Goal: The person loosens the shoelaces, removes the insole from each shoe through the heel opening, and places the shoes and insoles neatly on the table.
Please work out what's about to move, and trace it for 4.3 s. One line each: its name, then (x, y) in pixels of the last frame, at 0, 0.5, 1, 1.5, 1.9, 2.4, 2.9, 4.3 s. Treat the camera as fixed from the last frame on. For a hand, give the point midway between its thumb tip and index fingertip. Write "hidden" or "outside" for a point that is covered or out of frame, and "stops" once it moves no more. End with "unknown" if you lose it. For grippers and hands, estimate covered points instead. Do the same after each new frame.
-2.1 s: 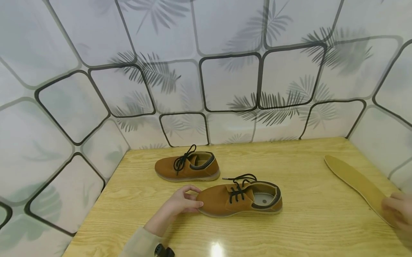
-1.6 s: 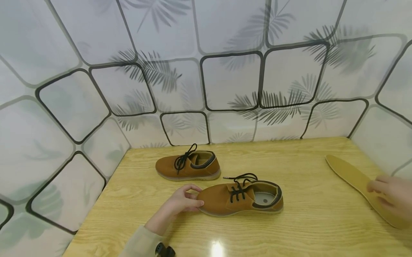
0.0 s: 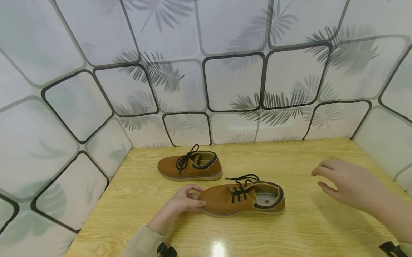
brown leather shoe with black laces: (242, 198) (242, 199) (242, 199) (242, 199) (242, 199) (242, 199) (242, 199) (263, 179)
left hand: (204, 198) (205, 198) (205, 198) (205, 198) (205, 198) (205, 198) (205, 197) (219, 159)
right hand: (315, 180) (299, 183) (286, 188) (280, 188) stops

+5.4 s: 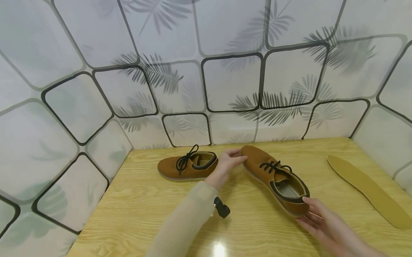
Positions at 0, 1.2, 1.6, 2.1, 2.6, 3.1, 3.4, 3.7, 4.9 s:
brown leather shoe with black laces: (276, 179) (275, 178) (274, 170) (273, 164) stops
left hand: (244, 153) (255, 155) (256, 157) (258, 156) (260, 157) (258, 158) (253, 157) (250, 156) (223, 139)
right hand: (302, 197) (296, 202) (290, 193) (286, 187) (285, 184) (289, 185) (288, 178) (287, 174) (259, 150)

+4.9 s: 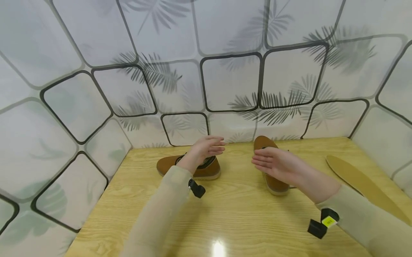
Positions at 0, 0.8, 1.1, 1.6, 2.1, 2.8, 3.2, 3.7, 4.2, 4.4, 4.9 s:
brown leather shoe with black laces: (189, 167) (189, 167) (189, 167) (189, 167) (189, 167) (189, 167) (189, 167) (189, 169) (190, 170) (191, 171) (195, 174)
left hand: (222, 139) (185, 141) (174, 144) (158, 155) (155, 162) (157, 165) (158, 167) (158, 168) (158, 170) (159, 171) (162, 173)
right hand: (258, 150) (243, 150) (238, 153) (232, 159) (227, 165) (223, 168) (221, 167) (218, 167) (219, 168) (220, 169) (228, 171)

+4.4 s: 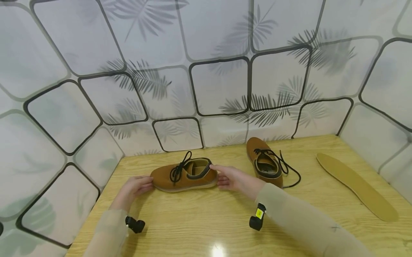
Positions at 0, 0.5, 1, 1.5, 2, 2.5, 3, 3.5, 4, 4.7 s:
brown leather shoe with black laces: (185, 176) (189, 178) (196, 182) (203, 188) (213, 196) (223, 201) (230, 206) stops
left hand: (152, 178) (155, 180) (162, 185) (167, 192) (175, 197) (185, 203) (190, 206) stops
right hand: (214, 172) (222, 174) (230, 176) (237, 183) (250, 189) (263, 193) (269, 200) (270, 206) (273, 209) (274, 196)

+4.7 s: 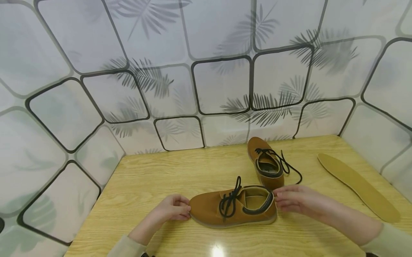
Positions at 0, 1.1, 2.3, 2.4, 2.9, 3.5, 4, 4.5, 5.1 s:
right hand: (275, 195) (256, 177) (236, 188) (236, 189) (236, 192) (237, 192) (240, 187) (235, 189) (236, 187)

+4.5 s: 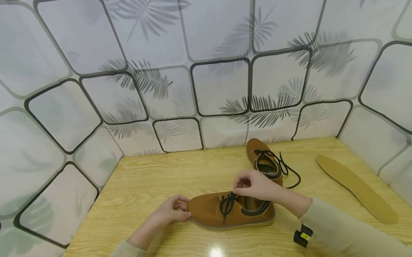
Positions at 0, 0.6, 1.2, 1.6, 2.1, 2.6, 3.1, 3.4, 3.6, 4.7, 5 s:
right hand: (234, 191) (235, 189) (235, 188) (234, 192) (237, 182) (235, 186) (235, 192) (236, 186) (238, 182) (235, 189) (236, 182)

